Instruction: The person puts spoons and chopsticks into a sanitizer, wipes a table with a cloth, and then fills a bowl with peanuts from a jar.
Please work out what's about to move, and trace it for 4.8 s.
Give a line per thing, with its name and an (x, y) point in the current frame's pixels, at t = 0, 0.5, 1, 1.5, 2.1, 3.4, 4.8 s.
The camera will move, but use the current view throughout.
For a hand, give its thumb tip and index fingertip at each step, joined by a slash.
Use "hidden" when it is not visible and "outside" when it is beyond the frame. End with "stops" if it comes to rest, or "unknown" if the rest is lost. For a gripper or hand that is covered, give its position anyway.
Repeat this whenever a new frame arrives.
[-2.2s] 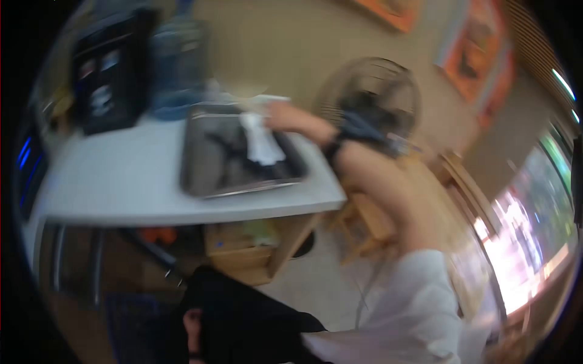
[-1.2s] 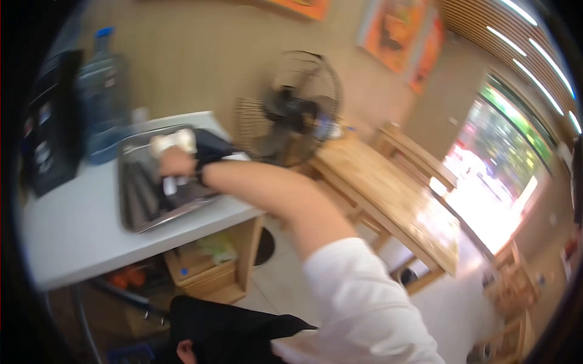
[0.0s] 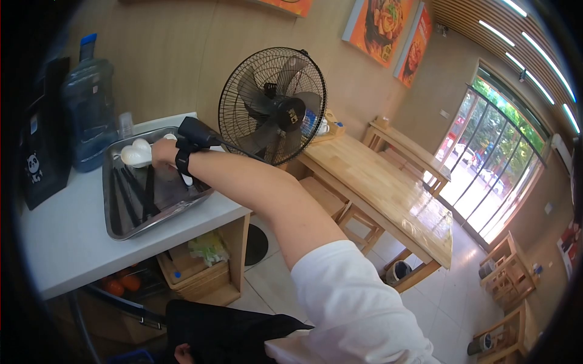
bunch of white soup spoons: (151, 155) (161, 154) (168, 128) (149, 133) (154, 305) hidden hidden
glass cabinet door with red and yellow sticker: (123, 308) (123, 308) (123, 308) (123, 308) (109, 306) (117, 319) (121, 314)
left hand: (185, 344)/(187, 344) (184, 345)/(186, 345) (188, 350)/(189, 347) (180, 344)/(180, 340) (146, 327)/(136, 321) (146, 335)/(142, 331) (147, 336)/(144, 331)
right hand: (162, 169)/(161, 163) (168, 163)/(167, 159) (179, 137)/(182, 137) (155, 149)/(158, 151) (173, 307)/(166, 308) (143, 283)/(144, 283) (142, 281)/(144, 278)

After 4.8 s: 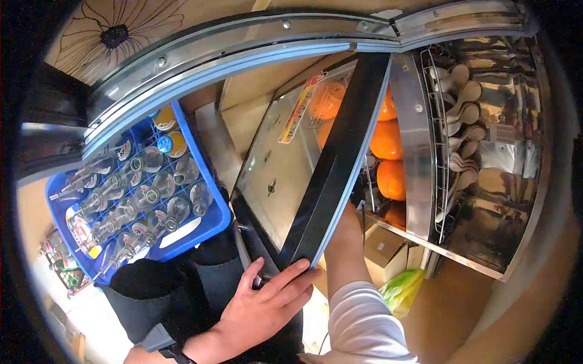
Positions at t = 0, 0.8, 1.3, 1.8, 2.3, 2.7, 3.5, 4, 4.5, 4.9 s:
glass cabinet door with red and yellow sticker: (308, 164) (293, 144) (315, 143) (334, 141) (350, 141) stops
glass cabinet door with flower pattern: (173, 59) (173, 59) outside (404, 55) (496, 192) (496, 192) (496, 192) (496, 192) (496, 192) hidden
left hand: (295, 302)/(302, 291) (291, 301)/(280, 273) unknown
right hand: (336, 154)/(339, 154) (326, 287)/(329, 284) outside outside (338, 349)/(352, 346) (444, 94)/(471, 56) (442, 68)/(460, 34) (416, 102)/(437, 61) unknown

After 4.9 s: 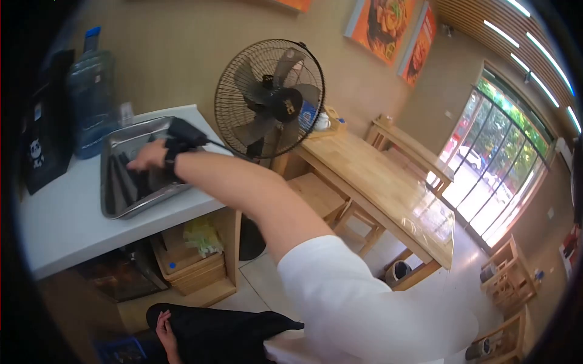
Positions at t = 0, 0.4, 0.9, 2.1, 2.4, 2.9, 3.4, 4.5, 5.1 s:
bundle of black chopsticks: (133, 180) (141, 185) (153, 164) (161, 148) (168, 112) (161, 121) (146, 105) hidden hidden
left hand: (166, 320)/(169, 317) (174, 330)/(174, 324) (120, 353)/(119, 347) unknown
right hand: (128, 168)/(141, 161) (119, 186)/(126, 172) (148, 173)/(156, 139) (169, 155)/(172, 145) (185, 108)/(181, 109) (185, 112)/(181, 113) (163, 122)/(165, 118) unknown

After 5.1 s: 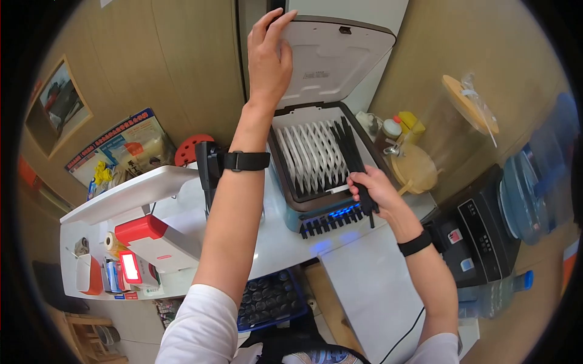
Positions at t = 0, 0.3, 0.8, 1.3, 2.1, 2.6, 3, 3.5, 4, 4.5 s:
bundle of black chopsticks: (355, 167) (352, 167) (350, 166) (345, 156) (311, 150) (321, 132) (320, 156) (329, 134) (322, 146) (328, 136)
brown chopstick sanitizer lid: (326, 62) (316, 54) (295, 93) stops
left hand: (281, 42)/(293, 15) (270, 41)/(273, 6) (366, 290)/(367, 288) (338, 307)/(339, 304) (340, 306)/(339, 302) stops
right hand: (352, 177)/(352, 179) (351, 172)/(351, 176) (352, 165)/(347, 169) (351, 162)/(344, 167) (311, 160)/(315, 160) (320, 144)/(325, 153) (321, 163)/(321, 174) (332, 150)/(330, 148) (323, 154)/(322, 154) (331, 145)/(334, 151)

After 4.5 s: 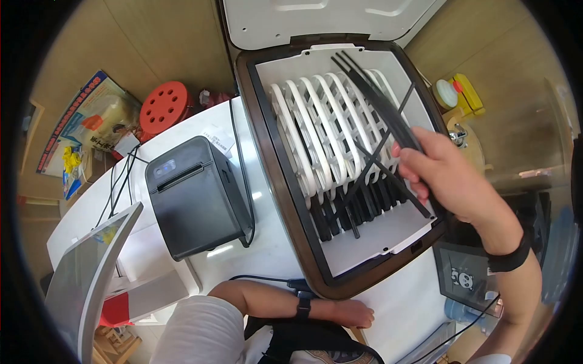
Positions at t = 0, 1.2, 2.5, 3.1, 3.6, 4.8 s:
bundle of black chopsticks: (397, 127) (383, 155) (494, 88) (366, 164) (342, 184) (322, 191)
right hand: (403, 153)/(405, 164) (369, 183)/(377, 190) (475, 77)/(447, 75) (371, 195)/(359, 191) (340, 191)/(363, 204) (344, 189)/(365, 198)

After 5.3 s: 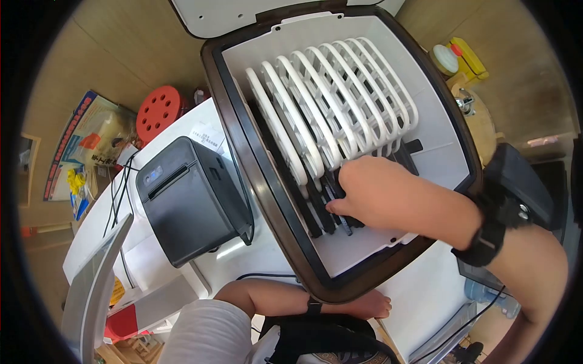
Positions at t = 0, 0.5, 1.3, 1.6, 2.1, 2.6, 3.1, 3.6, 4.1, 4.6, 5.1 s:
bundle of black chopsticks: (330, 189) (354, 150) (333, 186) (333, 186) (333, 186) (333, 186) hidden hidden hidden hidden hidden
brown chopstick sanitizer lid: (251, 9) (251, 9) (251, 9) (251, 9) (251, 9) outside (377, 127) (418, 128) (418, 128) hidden hidden
right hand: (335, 196)/(360, 193) (374, 197)/(400, 203) (381, 153)/(388, 165) (359, 197)/(373, 192) unknown

